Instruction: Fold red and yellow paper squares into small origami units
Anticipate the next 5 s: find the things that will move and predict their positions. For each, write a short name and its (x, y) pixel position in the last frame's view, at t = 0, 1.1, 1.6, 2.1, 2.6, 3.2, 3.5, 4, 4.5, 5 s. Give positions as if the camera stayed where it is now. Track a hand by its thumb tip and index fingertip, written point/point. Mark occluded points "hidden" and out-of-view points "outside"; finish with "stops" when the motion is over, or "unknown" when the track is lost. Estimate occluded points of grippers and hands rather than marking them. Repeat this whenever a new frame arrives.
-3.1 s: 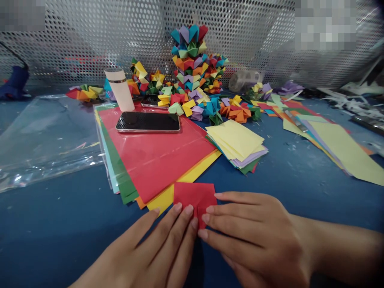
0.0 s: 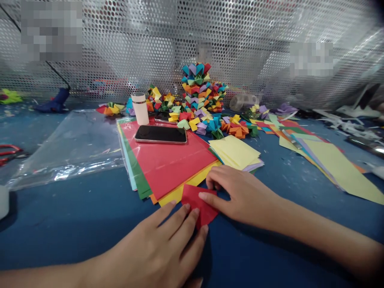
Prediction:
folded red origami paper: (200, 206) (192, 194) (201, 199) (197, 200) (197, 199) (197, 198) (197, 198) (197, 196) (199, 196) (202, 191)
left hand: (205, 271)/(209, 229) (194, 252)/(201, 213) (194, 254)/(197, 213) (194, 253)/(198, 223) (197, 254)/(201, 219) (193, 250)/(200, 219) (193, 248)/(202, 217) (195, 250)/(204, 220) (194, 253)/(206, 217) (200, 249)/(212, 209)
right hand: (205, 191)/(215, 191) (211, 206)/(201, 205) (215, 217)/(207, 214) (208, 211)/(207, 209) (199, 205)/(205, 202) (204, 195)/(210, 196) (202, 195)/(209, 194) (201, 195)/(211, 185) (220, 183)/(206, 182) (221, 185)/(210, 187)

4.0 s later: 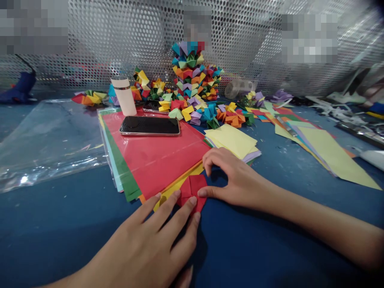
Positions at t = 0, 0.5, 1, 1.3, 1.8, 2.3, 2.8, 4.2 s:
folded red origami paper: (193, 193) (195, 194) (198, 189) (195, 186) (195, 200) (194, 204) (195, 204) (190, 200)
left hand: (192, 256)/(201, 219) (191, 259)/(204, 216) (197, 257)/(210, 209) (189, 252)/(199, 197) (184, 274)/(199, 214) outside/(201, 223) outside/(199, 223) outside/(205, 225)
right hand: (197, 192)/(208, 180) (218, 177)/(202, 177) (220, 182)/(208, 185) (213, 197)/(211, 198) (216, 211)/(209, 217) (212, 223)/(204, 216) (218, 217)/(206, 217) (196, 200)/(203, 198)

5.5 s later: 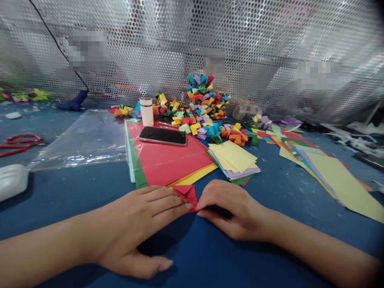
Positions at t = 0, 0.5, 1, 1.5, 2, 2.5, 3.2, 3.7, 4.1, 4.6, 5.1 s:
left hand: (169, 269)/(194, 211) (166, 264)/(191, 218) (166, 268)/(193, 219) (170, 273)/(194, 218) (177, 282)/(193, 218) (174, 277)/(193, 216) (174, 243)/(193, 213) (195, 196)/(197, 182) (201, 194)/(195, 197) (199, 199)/(192, 197) (202, 195)/(193, 194)
right hand: (202, 211)/(199, 210) (204, 223)/(195, 220) (207, 223)/(196, 223) (208, 226)/(197, 225) (206, 234)/(194, 228) (209, 234)/(198, 231) (199, 219)/(195, 217) (206, 184)/(204, 193) (201, 204)/(197, 195) (203, 203)/(200, 199) (208, 201)/(202, 200)

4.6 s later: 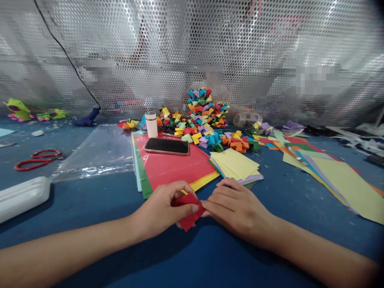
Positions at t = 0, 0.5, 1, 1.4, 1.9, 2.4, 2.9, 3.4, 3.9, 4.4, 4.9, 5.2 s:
folded red origami paper: (189, 212) (189, 207) (190, 200) (192, 212) (196, 214) (194, 202) (199, 226) (201, 228) (200, 204) (199, 219) (195, 227) (195, 217)
left hand: (201, 206)/(194, 204) (203, 202)/(195, 201) (199, 188)/(193, 194) (201, 203)/(195, 205) (207, 211)/(199, 205) (201, 189)/(191, 199) (207, 215)/(192, 219) (210, 228)/(195, 219) (200, 194)/(194, 196) (205, 208)/(194, 214) (207, 217)/(193, 224) (203, 204)/(195, 212)
right hand: (204, 210)/(202, 207) (208, 208)/(203, 207) (210, 217)/(207, 208) (209, 208)/(198, 198) (214, 214)/(206, 208) (215, 227)/(206, 219) (220, 228)/(202, 206) (218, 228)/(208, 215) (213, 213)/(209, 200) (219, 210)/(205, 195) (210, 225)/(205, 217) (215, 209)/(209, 200)

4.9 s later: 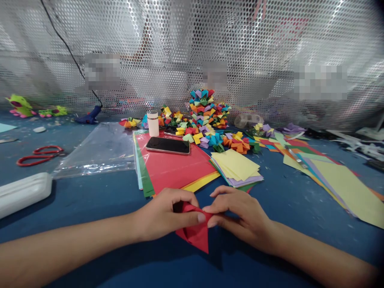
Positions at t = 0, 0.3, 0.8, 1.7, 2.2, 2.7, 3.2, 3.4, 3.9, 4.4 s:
folded red origami paper: (196, 226) (196, 216) (192, 199) (193, 200) (195, 200) (204, 182) (202, 187) stops
left hand: (208, 216)/(194, 222) (204, 203)/(196, 211) (198, 194)/(195, 192) (199, 197)/(194, 193) (199, 196)/(195, 188) (193, 191)/(190, 179) (200, 200)/(193, 185) stops
right hand: (211, 223)/(206, 216) (216, 208)/(211, 199) (207, 211)/(204, 202) (209, 209)/(206, 204) (209, 209)/(209, 202) (214, 195)/(216, 188) (212, 201)/(213, 194) stops

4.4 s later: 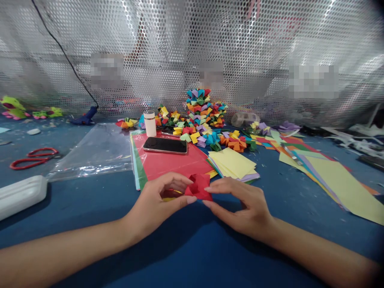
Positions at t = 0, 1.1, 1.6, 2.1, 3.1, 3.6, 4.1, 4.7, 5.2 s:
folded red origami paper: (199, 187) (199, 193) (198, 188) (192, 197) (191, 199) (197, 183) (200, 183) (200, 189) (200, 193)
left hand: (196, 198)/(191, 185) (197, 203)/(190, 191) (193, 189)/(177, 191) (191, 195)/(173, 189) (196, 199)/(191, 194) (193, 192)/(186, 174) (193, 197)/(187, 175) (194, 200)/(197, 185) (196, 203)/(199, 189)
right hand: (208, 199)/(207, 194) (205, 204)/(203, 191) (207, 199)/(201, 190) (204, 208)/(197, 202) (204, 207)/(198, 201) (205, 195)/(204, 184) (204, 195)/(206, 186) (203, 200)/(201, 191) (203, 201)/(199, 193)

